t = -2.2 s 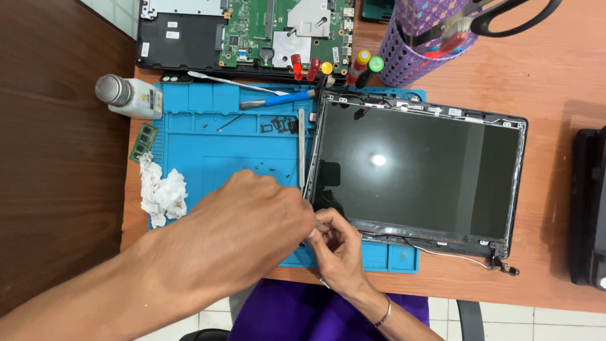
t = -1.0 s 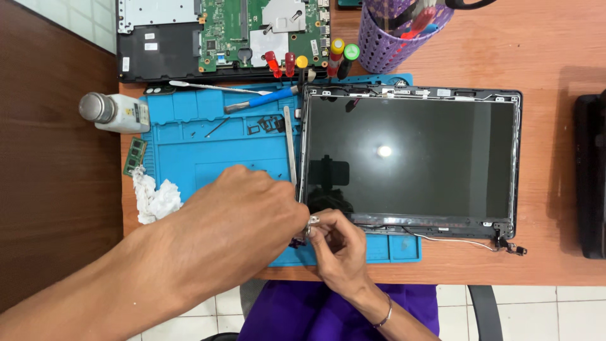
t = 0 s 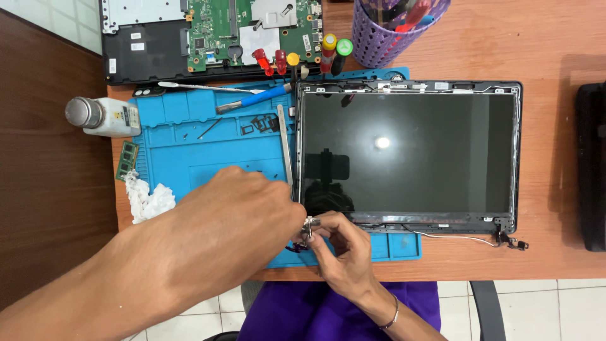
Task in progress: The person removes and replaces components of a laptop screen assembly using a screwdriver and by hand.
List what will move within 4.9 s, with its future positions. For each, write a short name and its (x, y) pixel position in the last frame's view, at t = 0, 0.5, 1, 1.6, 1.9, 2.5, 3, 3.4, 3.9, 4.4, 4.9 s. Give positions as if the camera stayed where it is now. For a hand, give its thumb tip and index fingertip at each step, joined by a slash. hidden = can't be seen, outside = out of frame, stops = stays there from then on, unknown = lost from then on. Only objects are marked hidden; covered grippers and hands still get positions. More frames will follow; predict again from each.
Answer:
lime green screwdriver: hidden hidden hidden hidden (284, 229) (242, 254) (230, 254) (240, 249) (248, 254) (254, 259) (256, 261)
metal laptop hinge bracket: (312, 224) (314, 224) (313, 223) (306, 223) (305, 223) (281, 228) (267, 226) (273, 223) (277, 224) (284, 226) (284, 228)
left hand: (263, 246)/(262, 240) (269, 247)/(275, 228) (272, 244)/(275, 231) (248, 250)/(245, 246) (261, 239)/(238, 240) (265, 257)/(262, 241) (254, 248)/(248, 238) (262, 244)/(258, 237) (269, 246)/(262, 239) (275, 249)/(269, 241) (278, 252)/(271, 243)
right hand: (308, 235)/(308, 229) (309, 236)/(311, 225) (307, 237)/(310, 226) (307, 236)/(307, 225) (307, 235)/(305, 225) (291, 236)/(289, 228) (294, 231)/(295, 222) (253, 160)/(239, 130) (303, 206)/(305, 198) (299, 223)/(291, 224) (298, 225)/(292, 195)

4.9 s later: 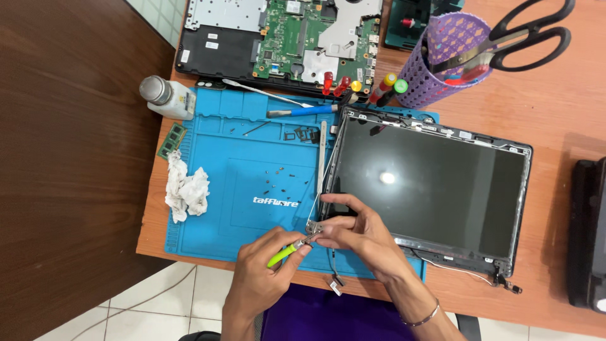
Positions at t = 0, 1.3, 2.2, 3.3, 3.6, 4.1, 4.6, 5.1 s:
lime green screwdriver: (286, 253) (302, 260) (266, 207) (255, 142) (256, 160) (238, 199) (236, 208) (236, 208)
metal laptop hinge bracket: (314, 228) (333, 231) (322, 236) (324, 234) (328, 233) stops
left hand: (307, 248)/(302, 239) (323, 254)/(320, 244) (280, 204)/(275, 194) (268, 144)/(266, 137) (253, 166)/(255, 153) (244, 195)/(234, 186) (324, 253)/(323, 247) (319, 251)/(317, 248)
right hand: (327, 229)/(323, 201) (340, 236)/(350, 207) (326, 254)/(322, 238) (332, 250)/(333, 239) (343, 247)/(341, 237) (347, 247)/(340, 235) (350, 246)/(344, 235) (353, 251)/(349, 243)

